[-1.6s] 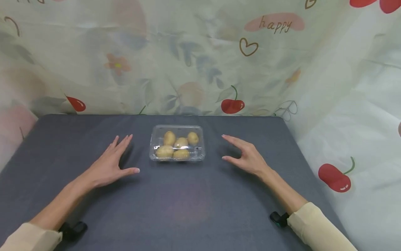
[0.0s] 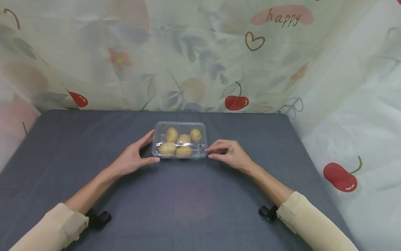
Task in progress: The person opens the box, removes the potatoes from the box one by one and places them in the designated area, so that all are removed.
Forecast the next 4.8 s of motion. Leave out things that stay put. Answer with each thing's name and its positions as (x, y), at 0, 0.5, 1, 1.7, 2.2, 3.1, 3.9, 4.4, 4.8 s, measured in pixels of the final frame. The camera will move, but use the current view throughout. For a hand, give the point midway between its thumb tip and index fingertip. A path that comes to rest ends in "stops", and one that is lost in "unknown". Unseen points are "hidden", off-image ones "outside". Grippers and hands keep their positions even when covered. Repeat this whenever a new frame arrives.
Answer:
right hand: (207, 153) (206, 153) (205, 153) (206, 151) (205, 152) (206, 149) (206, 147) stops

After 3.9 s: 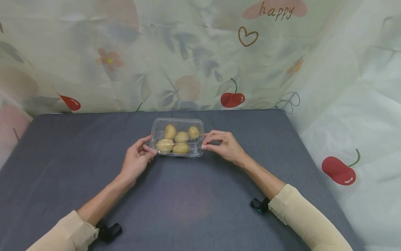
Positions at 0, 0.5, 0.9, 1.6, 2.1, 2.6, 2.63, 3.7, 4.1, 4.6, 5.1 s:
clear plastic clamshell box: (177, 137) (177, 137) (177, 137) (178, 136) (178, 137) (182, 135) (182, 135) (182, 128) (182, 125) stops
right hand: (203, 146) (203, 144) (203, 144) (203, 141) (207, 132) (212, 118) (212, 117) (207, 95) (206, 90) (208, 90) (211, 94)

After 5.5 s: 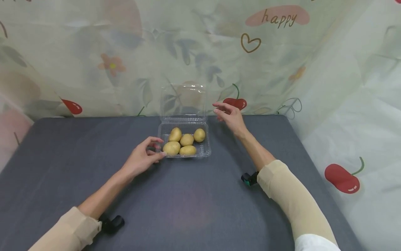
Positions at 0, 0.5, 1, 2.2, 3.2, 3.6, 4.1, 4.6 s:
right hand: (214, 108) (209, 118) (207, 125) (200, 133) (197, 134) (196, 136) (195, 135) (197, 132)

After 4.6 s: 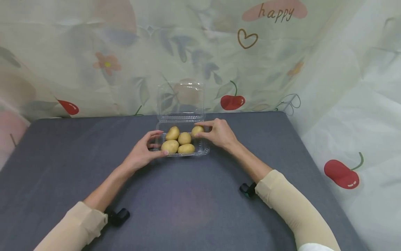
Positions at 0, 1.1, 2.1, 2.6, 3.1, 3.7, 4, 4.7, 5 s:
small yellow potato: (197, 132) (205, 125) (220, 122) (227, 120) (230, 119) (232, 117) stops
right hand: (195, 130) (204, 124) (218, 121) (225, 120) (228, 118) (230, 117) stops

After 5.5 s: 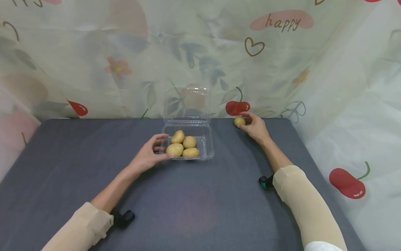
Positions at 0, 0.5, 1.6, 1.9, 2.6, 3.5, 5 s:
right hand: (238, 120) (236, 118) (220, 124) (215, 126) (204, 132) (194, 136) (187, 139)

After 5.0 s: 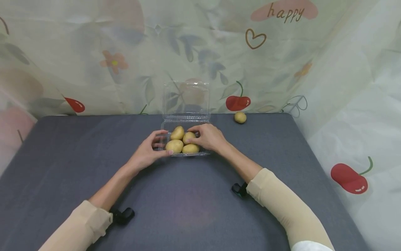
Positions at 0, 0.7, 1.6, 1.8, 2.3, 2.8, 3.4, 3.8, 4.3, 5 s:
small yellow potato: (189, 137) (191, 137) (197, 132) (197, 132) (202, 130) (211, 126) (219, 124) (224, 124) (235, 120) (246, 118)
right hand: (187, 136) (188, 136) (194, 131) (195, 131) (200, 129) (208, 124) (216, 122) (220, 122) (230, 120) (243, 116)

